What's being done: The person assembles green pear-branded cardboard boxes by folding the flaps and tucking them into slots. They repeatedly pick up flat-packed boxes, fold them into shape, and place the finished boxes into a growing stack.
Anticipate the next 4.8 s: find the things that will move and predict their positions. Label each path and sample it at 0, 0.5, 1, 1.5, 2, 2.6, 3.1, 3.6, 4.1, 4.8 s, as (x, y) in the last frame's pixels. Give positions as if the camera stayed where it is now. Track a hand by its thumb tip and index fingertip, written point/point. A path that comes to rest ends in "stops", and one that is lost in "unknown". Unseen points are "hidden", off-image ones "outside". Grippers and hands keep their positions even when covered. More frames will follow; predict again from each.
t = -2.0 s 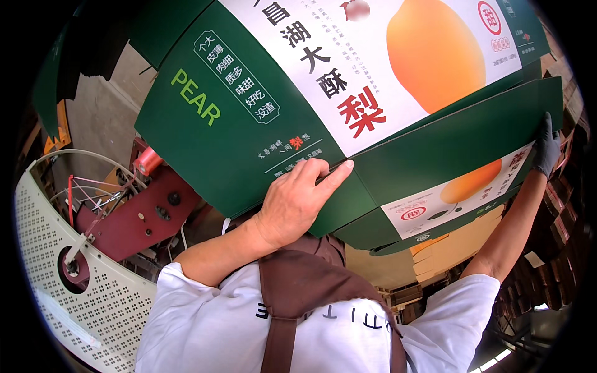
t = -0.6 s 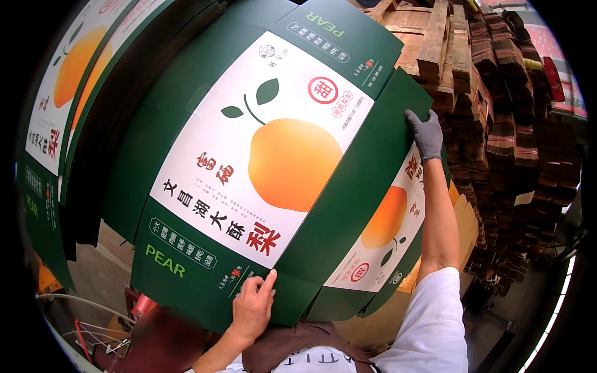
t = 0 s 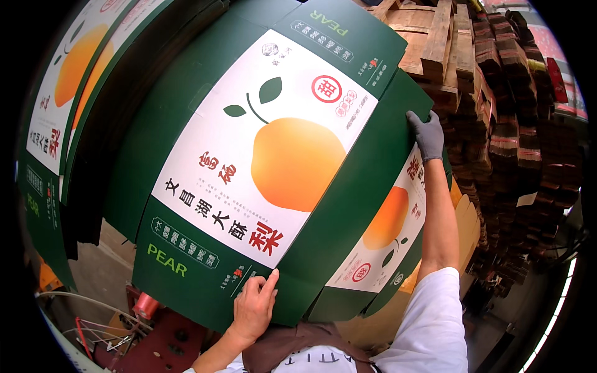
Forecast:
green pear-printed box body sheet: (63, 84) (63, 84) (63, 84) (63, 84) (63, 84) (63, 84) (63, 84) (63, 84) (68, 90) (292, 173)
left hand: (274, 294)/(276, 272) (272, 293)/(274, 272) (355, 174)/(360, 150) (351, 174)/(357, 150) (311, 223)/(315, 190) (310, 232)/(314, 197) (222, 207)/(216, 193) (179, 206)/(170, 185) (78, 251)/(62, 225) (232, 310)/(234, 294)
right hand: (410, 113)/(426, 110) (408, 112)/(428, 108) (406, 112)/(427, 109) (365, 129)/(376, 109) (356, 109)/(365, 98) (337, 94)/(354, 75) (288, 158)/(306, 127) (261, 218)/(275, 187) (253, 215)/(274, 182) (338, 219)/(357, 200)

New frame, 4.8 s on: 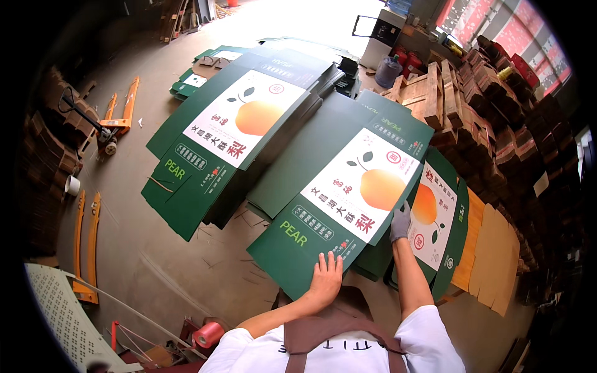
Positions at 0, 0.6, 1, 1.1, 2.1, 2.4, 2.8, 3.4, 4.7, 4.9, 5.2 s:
green pear-printed box body sheet: (364, 182) (342, 164) (359, 169) stops
green pear-printed lid sheet with rounded tabs: (494, 256) (494, 256) (487, 260) (485, 260) (477, 262) (501, 258) (484, 218) (443, 227) (424, 220) (429, 224) (433, 218)
left hand: (331, 274)/(335, 256) (326, 264)/(324, 243) (440, 280)/(440, 275) (451, 278)/(447, 276) (458, 274)/(457, 273) (468, 277)/(466, 279) (444, 198)/(447, 214) (390, 244)/(389, 245) (372, 252)/(369, 253) (365, 252)/(362, 247) (361, 251)/(361, 239)
right hand: (392, 207)/(400, 198) (397, 209)/(397, 202) (461, 286)/(462, 287) (461, 289)/(462, 290) (481, 320)/(478, 320) (547, 276)/(545, 276) (486, 242)/(493, 233) (413, 250)/(414, 230) (441, 151)/(445, 159) (444, 148)/(445, 156) (435, 140)/(438, 146)

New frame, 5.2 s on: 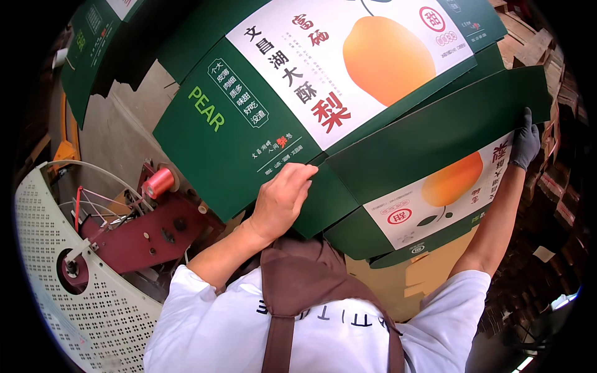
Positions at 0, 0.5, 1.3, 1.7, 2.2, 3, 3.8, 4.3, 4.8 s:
green pear-printed lid sheet with rounded tabs: (448, 182) (447, 180) (446, 180) (447, 179) (443, 173) (441, 171) (437, 174) (440, 170) (432, 170)
left hand: (306, 183)/(314, 168) (306, 183)/(325, 160) (307, 183)/(326, 160) (306, 183)/(326, 160) (306, 185)/(324, 159) (303, 184)/(320, 162) unknown
right hand: (526, 109)/(521, 119) (524, 105)/(520, 115) (521, 103)/(518, 115) (522, 101)/(519, 113) (517, 102)/(515, 117) (505, 96)/(506, 115) (501, 95)/(502, 112) (500, 94)/(501, 113) (496, 93)/(497, 114)

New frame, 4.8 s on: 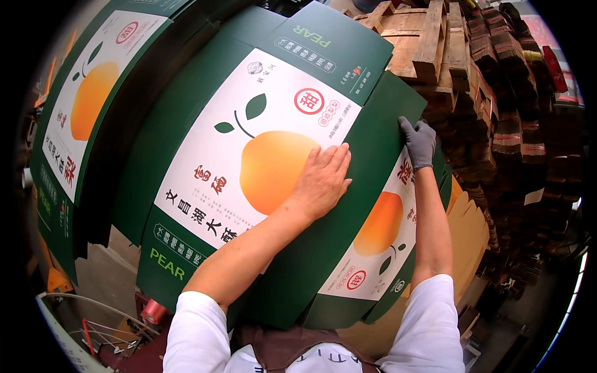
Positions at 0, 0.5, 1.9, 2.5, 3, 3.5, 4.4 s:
green pear-printed box body sheet: (84, 104) (84, 104) (84, 104) (84, 104) (86, 101) (130, 169) (281, 171)
left hand: (347, 180)/(347, 154) (346, 184)/(346, 157) (252, 203)/(250, 182) (146, 245)/(137, 228) (84, 220)/(75, 201) (162, 322)/(156, 310) (245, 305)/(250, 294)
right hand: (400, 119)/(412, 135) (350, 131)/(359, 116) (265, 183)/(277, 152) (244, 231)/(260, 200) (240, 224)/(259, 194) (200, 217)/(203, 206) (331, 215)/(331, 209)

